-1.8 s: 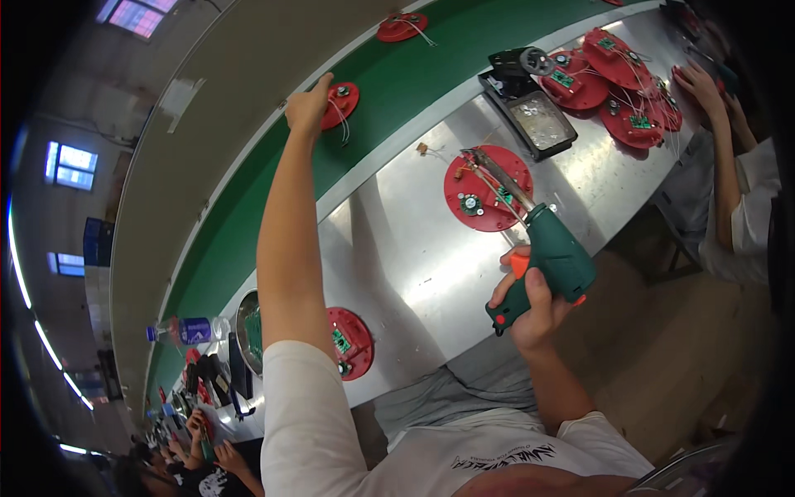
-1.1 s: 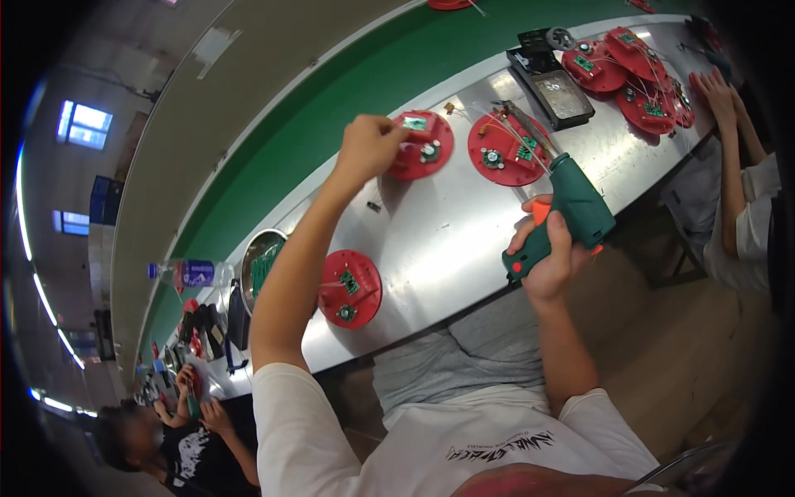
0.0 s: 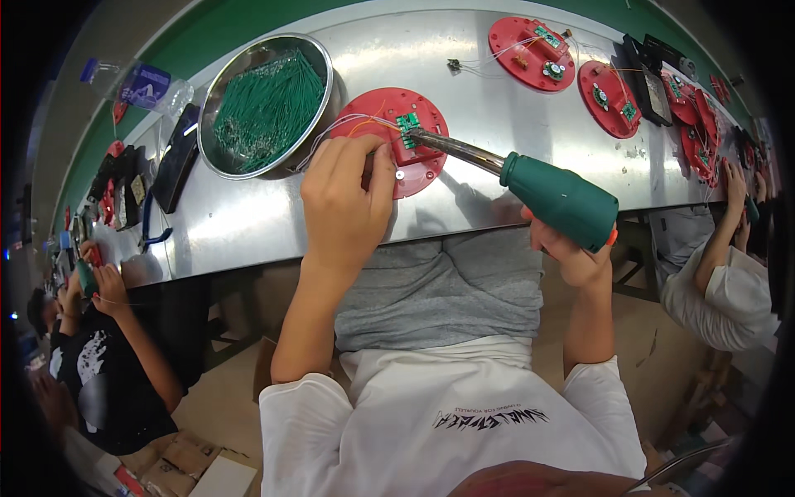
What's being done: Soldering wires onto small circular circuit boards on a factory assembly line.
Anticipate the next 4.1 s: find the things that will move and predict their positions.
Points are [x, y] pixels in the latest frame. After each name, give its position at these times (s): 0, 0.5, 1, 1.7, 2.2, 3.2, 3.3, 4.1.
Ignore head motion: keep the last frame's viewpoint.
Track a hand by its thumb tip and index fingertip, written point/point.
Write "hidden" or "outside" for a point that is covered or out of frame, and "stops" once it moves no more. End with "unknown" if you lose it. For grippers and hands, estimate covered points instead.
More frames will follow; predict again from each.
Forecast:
green soldering gun: [547, 193] [591, 160] [627, 143] [603, 150] [597, 168] [571, 202] [572, 200] [606, 171]
left hand: [383, 149]/[381, 145] [387, 151]/[384, 146] [386, 147]/[379, 138] [209, 82]/[211, 49] [355, 161]/[371, 117] [380, 158]/[384, 144] stops
right hand: [539, 233]/[532, 191] [580, 198]/[558, 155] [626, 174]/[592, 155] [601, 168]/[568, 153] [592, 192]/[561, 161] [554, 244]/[549, 201] [554, 241]/[549, 198] [593, 211]/[576, 158]

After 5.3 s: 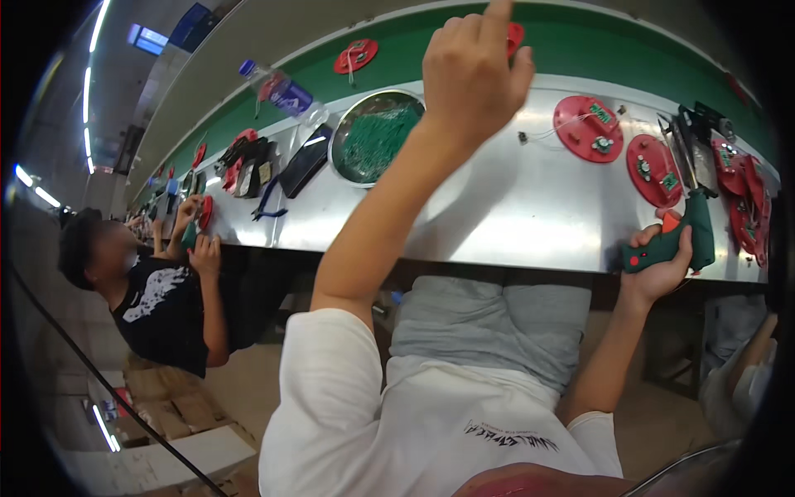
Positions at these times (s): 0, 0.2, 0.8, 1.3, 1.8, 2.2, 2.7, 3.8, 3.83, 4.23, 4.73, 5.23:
green soldering gun: [696, 224] [698, 229] [699, 222] [691, 231] [684, 226] [702, 228] [699, 224] [702, 224] [701, 222] [697, 222] [603, 250] [596, 229]
red disc with circuit board: [507, 40] [547, 18] [547, 18] [547, 18] [547, 18] [547, 18] [547, 18] [547, 18] [547, 18] hidden hidden hidden
red disc with circuit board: [588, 128] [588, 128] [532, 165] [482, 184] stops
thin green wires: hidden hidden hidden hidden hidden hidden hidden [368, 91] [367, 90] [355, 89] [481, 180] [483, 178]
left hand: [523, 59]/[509, 27] [604, 133]/[603, 122] [520, 162]/[508, 157] [274, 375]/[298, 338] [244, 415]/[263, 380] [357, 122]/[356, 104] [398, 127]/[392, 124] [361, 96]/[364, 90] [359, 93]/[361, 86] [352, 85]/[352, 76] [477, 188]/[478, 179] [477, 184]/[477, 178]
right hand: [689, 230]/[667, 208] [691, 232]/[669, 209] [693, 226]/[669, 206] [687, 229]/[666, 214] [680, 223]/[664, 212] [695, 226]/[674, 210] [692, 231]/[672, 211] [695, 235]/[674, 212] [694, 235]/[674, 212] [689, 234]/[666, 209] [590, 278]/[596, 242] [585, 265]/[582, 235]

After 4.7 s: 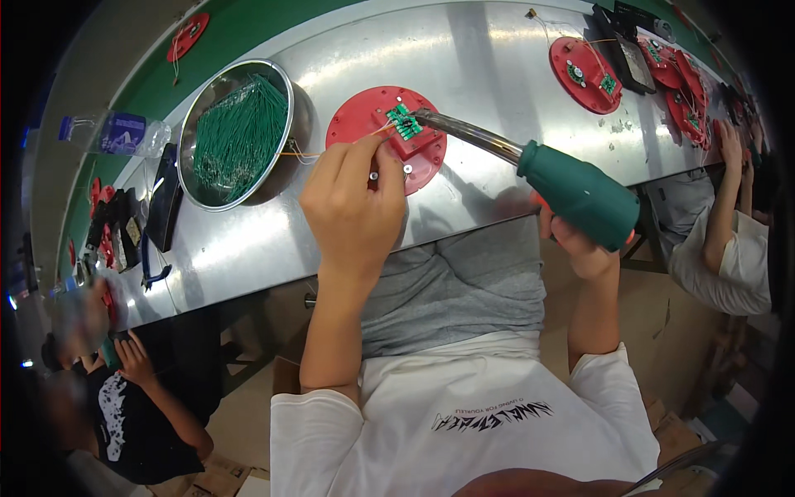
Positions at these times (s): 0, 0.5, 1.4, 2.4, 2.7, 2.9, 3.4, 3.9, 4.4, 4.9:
green soldering gun: [562, 184] [553, 164] [599, 153] [565, 175] [562, 169] [566, 155] [611, 126] [628, 124] [635, 127] [637, 135]
red disc with circuit board: [386, 139] [386, 139] [386, 139] [386, 139] [386, 139] [386, 139] [386, 139] [386, 139] [427, 156] outside
thin green wires: [386, 137] [388, 134] [387, 132] [397, 130] [400, 131] [401, 130] hidden hidden hidden hidden
left hand: [383, 149]/[382, 137] [382, 143]/[380, 135] [383, 143]/[381, 135] [394, 147]/[390, 137] [396, 147]/[393, 134] [395, 146]/[393, 130] [390, 147]/[388, 135] [403, 158]/[397, 151] [427, 182]/[420, 137] outside
right hand: [555, 221]/[548, 174] [549, 210]/[536, 174] [588, 191]/[566, 149] [545, 217]/[544, 180] [547, 210]/[543, 179] [556, 200]/[548, 179] [603, 156]/[580, 118] [620, 136]/[589, 120] [633, 138]/[598, 117] [627, 144]/[614, 126]

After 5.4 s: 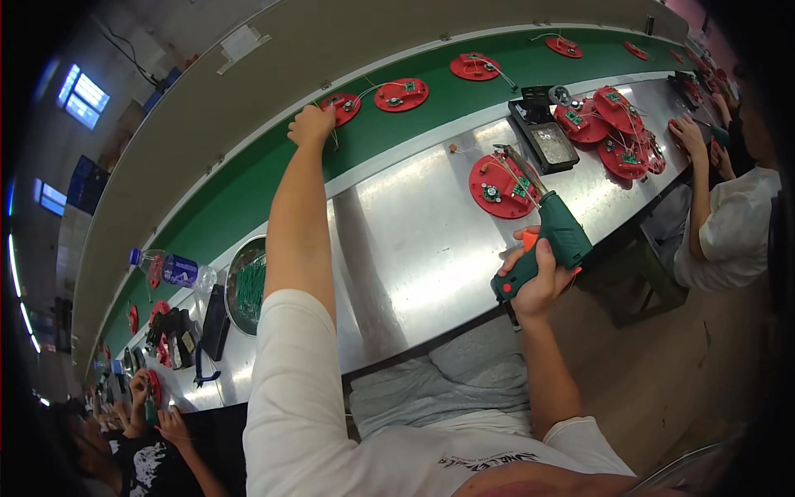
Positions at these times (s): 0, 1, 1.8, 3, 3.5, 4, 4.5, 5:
green soldering gun: [559, 226] [608, 242] [605, 227] [486, 201] [495, 208] [502, 290] [495, 312] [493, 300]
red disc with circuit board: [338, 109] [437, 211] stops
red disc with circuit board: [475, 67] [475, 67] [429, 69] [361, 285] stops
thin green wires: hidden hidden hidden hidden [253, 243] [349, 280] [358, 289] [358, 288]
left hand: [329, 109]/[311, 114] [427, 97]/[422, 91] [454, 49]/[437, 55] [278, 258]/[274, 264] [252, 247]/[257, 241] [336, 303]/[342, 287] [349, 298]/[345, 293] [353, 299]/[347, 295]
right hand: [544, 240]/[532, 228] [593, 248]/[579, 229] [594, 225]/[581, 216] [480, 222]/[465, 213] [489, 228]/[472, 219] [488, 326]/[472, 291] [479, 339]/[478, 317] [477, 338]/[476, 316]

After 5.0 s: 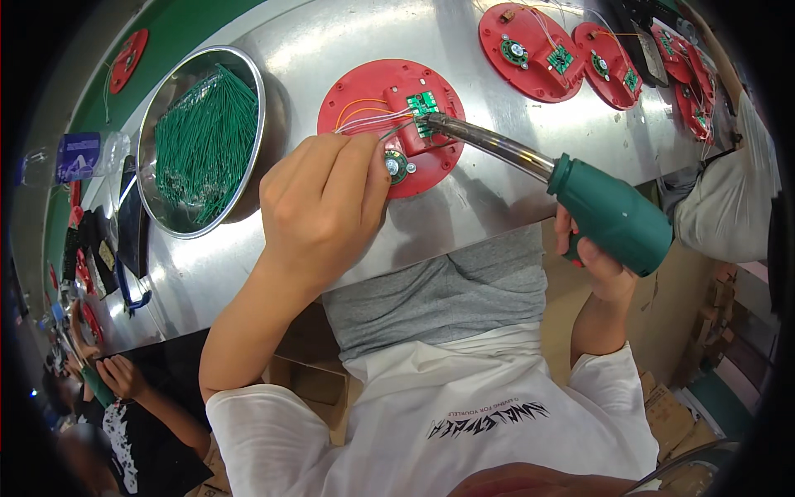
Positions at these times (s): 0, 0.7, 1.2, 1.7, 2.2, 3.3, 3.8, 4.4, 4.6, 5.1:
green soldering gun: [599, 205] [621, 212] [596, 220] [618, 187] [656, 124] [655, 127] [656, 122] [650, 117] [656, 119] [636, 100]
red disc with circuit board: [128, 61] [128, 61] [128, 61] [128, 61] [128, 61] outside [402, 158] [377, 176] stops
left hand: [375, 151]/[371, 142] [375, 150]/[376, 136] [380, 149]/[384, 136] [385, 148]/[390, 134] [382, 149]/[384, 133] outside [375, 122]/[367, 111] [208, 110]/[203, 108] [207, 97]/[205, 94] [200, 98]/[204, 96]
right hand: [565, 250]/[565, 216] [598, 250]/[586, 197] [566, 249]/[569, 216] [605, 226]/[585, 164] [653, 142]/[615, 116] [642, 135]/[623, 121] [645, 131]/[624, 113] [638, 125]/[610, 111] [648, 122]/[619, 102] [631, 107]/[607, 89]

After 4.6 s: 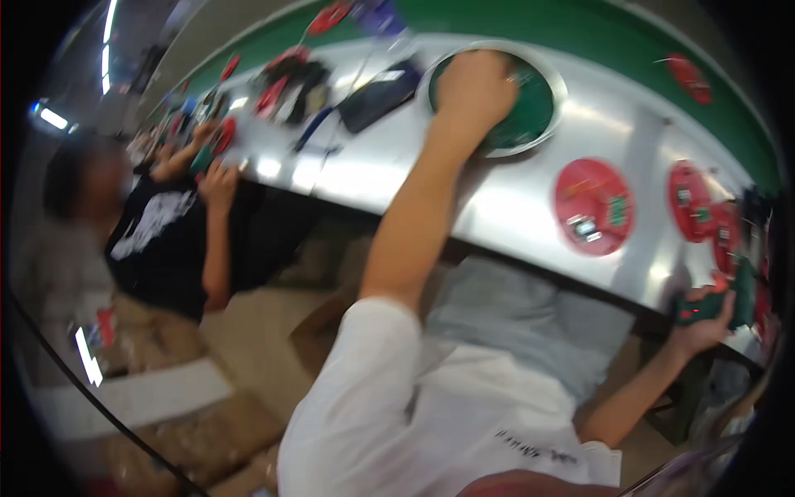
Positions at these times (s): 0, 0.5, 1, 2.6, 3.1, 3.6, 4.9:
green soldering gun: [735, 296] [730, 278] [732, 285] hidden [707, 319] [707, 308] [729, 299]
thin green wires: hidden hidden hidden [552, 69] [553, 70] [487, 30] hidden
left hand: [507, 86]/[502, 82] [504, 83]/[502, 83] [507, 67]/[507, 64] [549, 77]/[556, 80] [544, 77]/[552, 80] [470, 18]/[498, 45] [204, 10]/[216, 3]
right hand: [730, 296]/[719, 273] [724, 281]/[716, 261] [723, 284]/[715, 263] unknown

